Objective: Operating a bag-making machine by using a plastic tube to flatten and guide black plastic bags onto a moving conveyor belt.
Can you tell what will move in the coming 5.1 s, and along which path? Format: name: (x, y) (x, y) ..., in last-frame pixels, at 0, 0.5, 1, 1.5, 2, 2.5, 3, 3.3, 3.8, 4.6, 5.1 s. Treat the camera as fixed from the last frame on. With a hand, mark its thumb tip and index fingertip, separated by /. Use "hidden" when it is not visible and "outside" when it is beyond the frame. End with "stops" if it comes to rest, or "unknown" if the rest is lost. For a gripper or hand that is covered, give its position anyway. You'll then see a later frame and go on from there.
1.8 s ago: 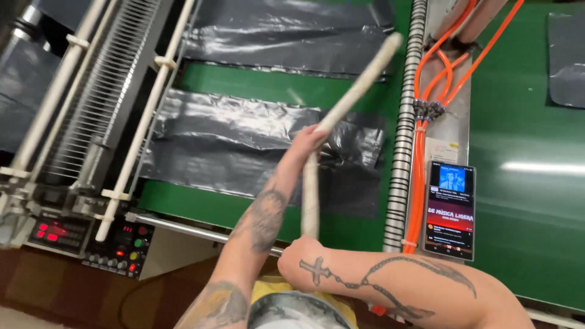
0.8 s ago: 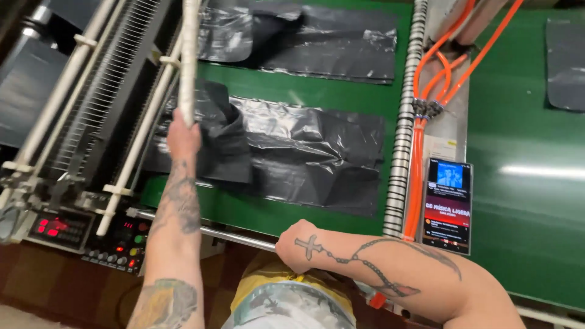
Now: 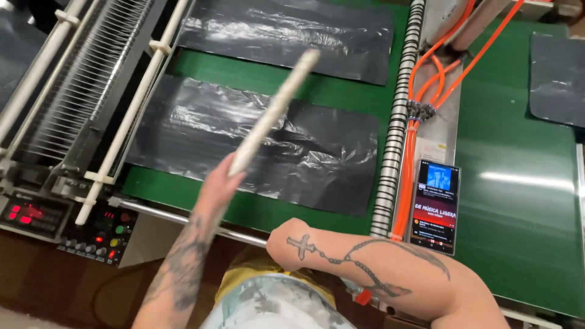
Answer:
long white plastic tube: (241, 160) (153, 161) (282, 119) (272, 154) (167, 161) (228, 116) (294, 126) (188, 162) (136, 141) (308, 142) (164, 171)
left hand: (247, 173)/(239, 151) (167, 174)/(143, 164) (285, 123)/(275, 114) (274, 165)/(272, 145) (176, 187)/(156, 174) (236, 129)/(226, 117) (296, 131)/(297, 122) (196, 183)/(182, 165) (151, 158)/(127, 146) (310, 141)/(309, 133) (175, 190)/(158, 179)

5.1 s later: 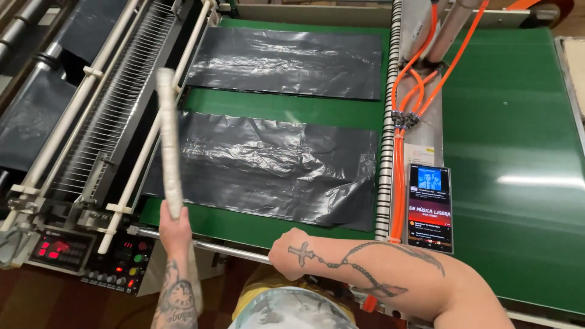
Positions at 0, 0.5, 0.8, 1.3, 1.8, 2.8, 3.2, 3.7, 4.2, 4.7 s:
long white plastic tube: (174, 190) (185, 147) (326, 148) (233, 171) (143, 186) (273, 159) (184, 183) (207, 126) (322, 139) (174, 184)
left hand: (184, 208)/(168, 198) (198, 154)/(188, 149) (326, 153)/(324, 147) (237, 183)/(229, 167) (162, 204)/(142, 201) (273, 170)/(271, 155) (190, 205)/(174, 191) (212, 129)/(207, 121) (322, 140)/(320, 132) (187, 208)/(167, 195)
right hand: (291, 261)/(293, 267) (277, 256)/(274, 255) (292, 269)/(289, 268) (292, 258)/(294, 265) (261, 264)/(256, 229) (286, 258)/(291, 265) (289, 260)/(293, 266) (287, 258)/(291, 267) (290, 264)/(294, 271) (291, 264)/(293, 271)

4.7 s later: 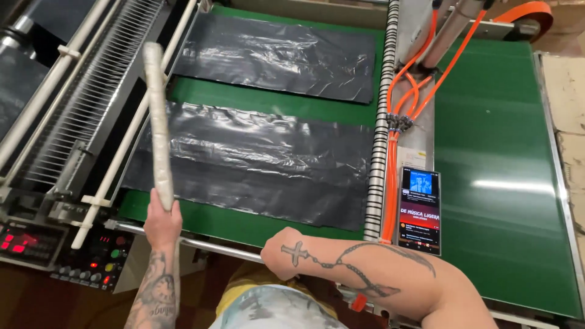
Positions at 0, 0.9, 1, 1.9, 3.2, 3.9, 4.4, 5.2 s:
long white plastic tube: (163, 178) (325, 149) (336, 147) (141, 198) (171, 198) (166, 201) (208, 134) (222, 190)
left hand: (176, 204)/(154, 190) (328, 150)/(326, 143) (341, 146)/(337, 139) (160, 218)/(140, 212) (177, 221)/(161, 209) (174, 218)/(156, 206) (212, 135)/(200, 127) (222, 205)/(217, 185)
right hand: (286, 264)/(288, 271) (286, 276)/(287, 278) (286, 277)/(288, 279) (291, 270)/(288, 273) (285, 274)/(284, 273) (282, 267)/(280, 270) (280, 265)/(279, 265) (286, 268)/(287, 269)

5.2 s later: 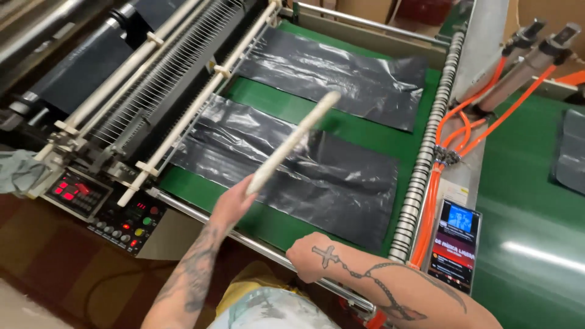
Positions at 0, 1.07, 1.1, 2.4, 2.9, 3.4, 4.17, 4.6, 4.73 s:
long white plastic tube: (258, 181) (196, 167) (196, 160) (226, 185) (225, 127) (364, 160) (233, 187) (265, 145) (315, 154)
left hand: (256, 195)/(255, 175) (200, 177)/(188, 164) (202, 170)/(191, 156) (231, 199)/(218, 182) (233, 137)/(225, 129) (363, 171)/(359, 153) (241, 201)/(224, 188) (273, 147)/(264, 137) (321, 163)/(312, 151)
right hand: (306, 266)/(306, 268) (302, 269)/(304, 268) (302, 268)/(304, 269) (301, 272)/(303, 273) (301, 264)/(302, 264) (304, 255)/(305, 256) (308, 266)/(308, 264) (288, 242)/(289, 217) (298, 249)/(302, 229)

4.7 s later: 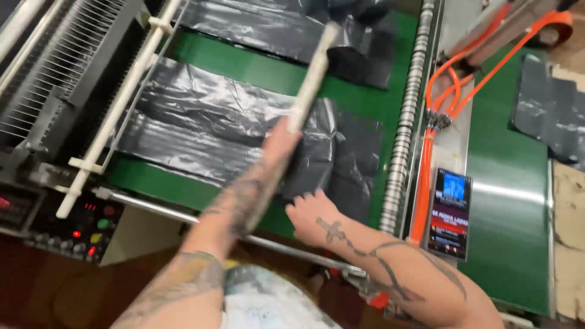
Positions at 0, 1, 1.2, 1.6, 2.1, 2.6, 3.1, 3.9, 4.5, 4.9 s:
long white plastic tube: (294, 126) (156, 141) (143, 90) (297, 89) (294, 121) (151, 147) (252, 90) (215, 155) (159, 84) (341, 119)
left hand: (303, 136)/(290, 122) (170, 156)/(146, 139) (156, 105)/(131, 87) (302, 93)/(295, 81) (299, 126)/(302, 118) (166, 167)/(141, 152) (261, 93)/(251, 87) (220, 167)/(213, 150) (172, 102)/(154, 85) (345, 122)/(345, 111)
right hand: (295, 238)/(296, 215) (297, 243)/(303, 239) (296, 243)/(302, 237) (302, 238)/(301, 237) (307, 249)/(306, 248) (304, 247)/(306, 248) (303, 244)/(303, 245) (313, 258)/(310, 254) (307, 255)/(306, 253) (298, 253)/(307, 259)

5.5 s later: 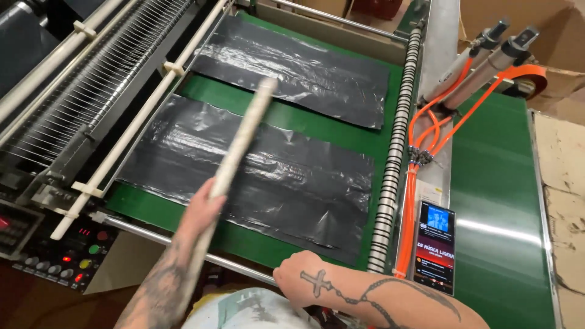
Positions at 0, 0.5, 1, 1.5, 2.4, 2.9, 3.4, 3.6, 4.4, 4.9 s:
long white plastic tube: (219, 187) (153, 155) (333, 161) (250, 174) (282, 139) (301, 167) (162, 165) (157, 165) (331, 164) (214, 170)
left hand: (224, 196)/(220, 176) (166, 175)/(145, 158) (334, 163)/(333, 151) (254, 185)/(253, 167) (303, 151)/(293, 140) (304, 170)/(304, 158) (173, 190)/(154, 174) (168, 189)/(146, 172) (333, 183)/(326, 159) (214, 195)/(206, 170)
right hand: (297, 285)/(293, 286) (296, 280)/(294, 283) (291, 283)/(293, 283) (296, 280)/(295, 281) (293, 281)/(293, 283) (290, 279)/(295, 282) (293, 281)/(293, 281) (292, 284)/(292, 282) (282, 278)/(288, 281) (291, 279)/(295, 283)

